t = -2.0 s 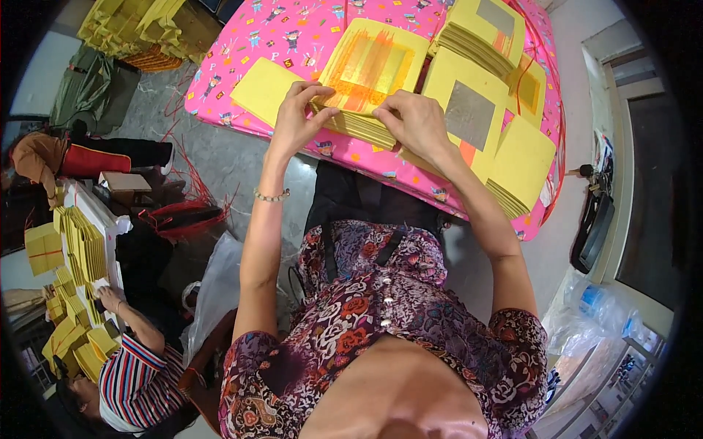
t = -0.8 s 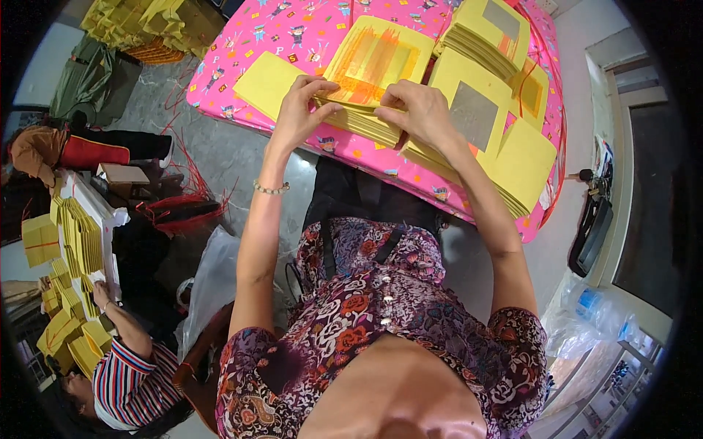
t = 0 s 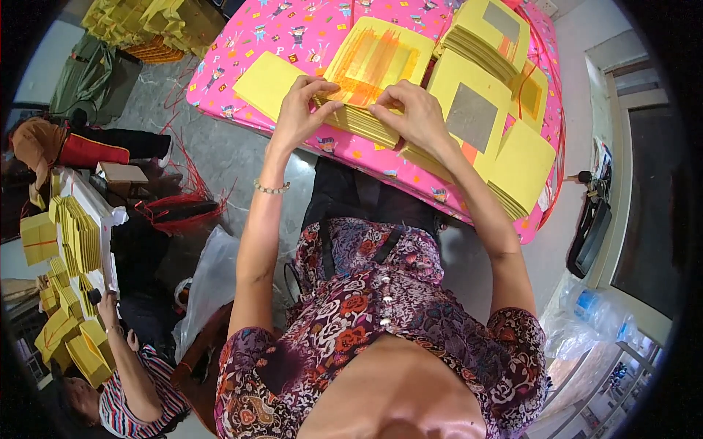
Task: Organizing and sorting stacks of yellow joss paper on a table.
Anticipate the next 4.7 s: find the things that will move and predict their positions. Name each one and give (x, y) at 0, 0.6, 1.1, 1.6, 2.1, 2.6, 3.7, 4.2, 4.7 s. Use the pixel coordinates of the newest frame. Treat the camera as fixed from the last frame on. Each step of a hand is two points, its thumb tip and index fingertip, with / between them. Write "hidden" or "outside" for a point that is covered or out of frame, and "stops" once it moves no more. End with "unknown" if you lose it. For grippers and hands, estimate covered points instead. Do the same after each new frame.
bunch of yellow joss paper with gold print: (378, 63) (378, 56) (346, 29) (354, 46) (363, 61) (392, 86) (387, 80) (390, 83) (392, 90)
left hand: (339, 103)/(334, 87) (357, 102)/(362, 85) (295, 62)/(293, 49) (302, 68)/(296, 51) (308, 67)/(313, 48) (370, 86)/(378, 69) (348, 55)/(365, 53) (353, 60)/(369, 62) (379, 87)/(373, 63)
right hand: (375, 111)/(387, 109) (371, 100)/(384, 97) (437, 48)/(443, 31) (423, 54)/(418, 39) (432, 48)/(419, 47) (385, 73)/(367, 75) (398, 86)/(393, 74) (401, 89)/(397, 74) (397, 109)/(405, 71)

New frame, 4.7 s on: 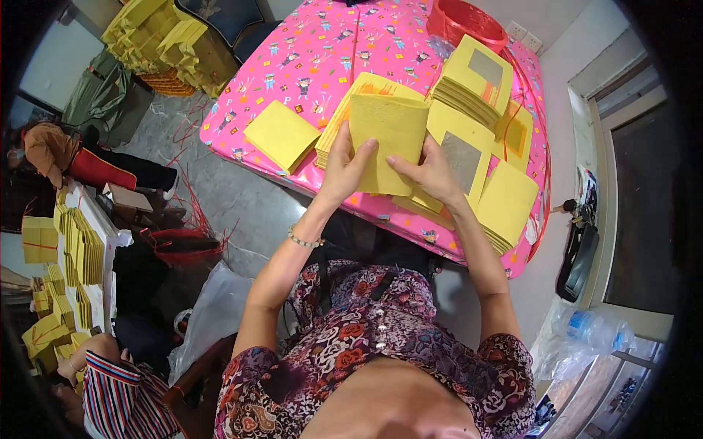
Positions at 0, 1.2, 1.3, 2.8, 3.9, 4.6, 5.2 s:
bunch of yellow joss paper with gold print: (387, 143) (382, 150) (383, 150) (360, 152) (291, 163) (279, 133) (284, 133)
left hand: (375, 140)/(370, 118) (363, 144)/(358, 125) (363, 144)/(358, 125) (340, 136)/(344, 132) (272, 167)/(271, 155) (266, 134)/(263, 129) (271, 135)/(268, 130)
right hand: (391, 159)/(398, 124) (398, 139)/(391, 132) (398, 139)/(392, 132) (372, 148)/(376, 161) (336, 180)/(344, 185) (379, 168)/(385, 141) (379, 167)/(385, 141)

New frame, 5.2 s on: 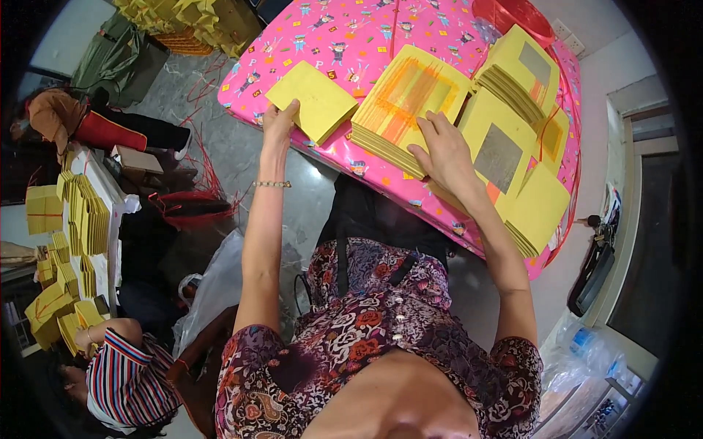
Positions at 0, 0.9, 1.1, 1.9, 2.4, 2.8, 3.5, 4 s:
left hand: (296, 100)/(292, 94) (347, 102)/(343, 76) (351, 109)/(350, 85) (361, 117)/(361, 98) (368, 128)/(370, 112) stops
right hand: (414, 148)/(423, 120) (412, 148)/(421, 120) (411, 150)/(420, 121) (414, 139)/(416, 140) stops

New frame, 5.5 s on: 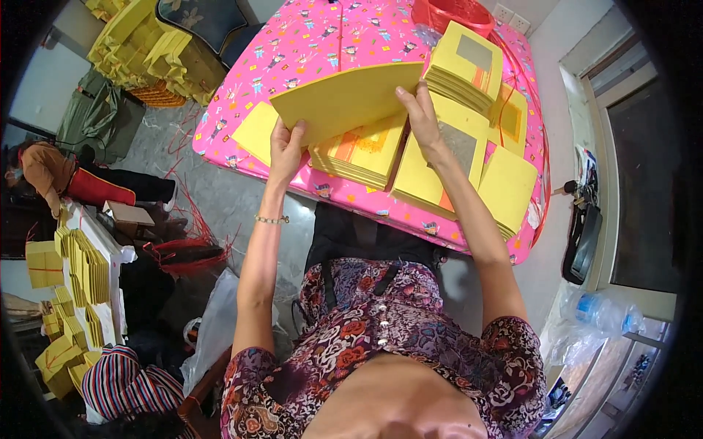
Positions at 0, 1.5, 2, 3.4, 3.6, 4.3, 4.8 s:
bunch of yellow joss paper with gold print: (347, 101) (366, 121) (370, 128) (370, 126) (371, 130) (378, 133) (380, 134)
left hand: (302, 122)/(303, 107) (350, 118)/(349, 94) (354, 117)/(359, 106) (351, 125)/(344, 99) (353, 131)/(344, 103) (361, 115)/(365, 106) (366, 117)/(369, 115)
right hand: (397, 90)/(399, 78) (375, 126)/(379, 96) (380, 128)/(375, 113) (376, 129)/(376, 108) (378, 132)/(377, 114) (383, 116)/(381, 113) (386, 118)/(383, 113)

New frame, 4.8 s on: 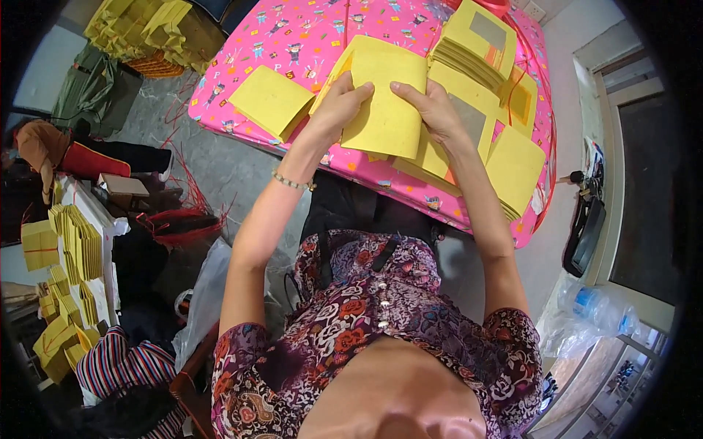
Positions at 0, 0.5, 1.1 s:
bunch of yellow joss paper with gold print: (386, 102) (383, 114) (368, 121)
left hand: (372, 83)/(375, 81) (363, 95)/(363, 75) (348, 101)/(348, 82)
right hand: (393, 86)/(390, 80) (408, 80)/(394, 81) (389, 102)/(381, 102)

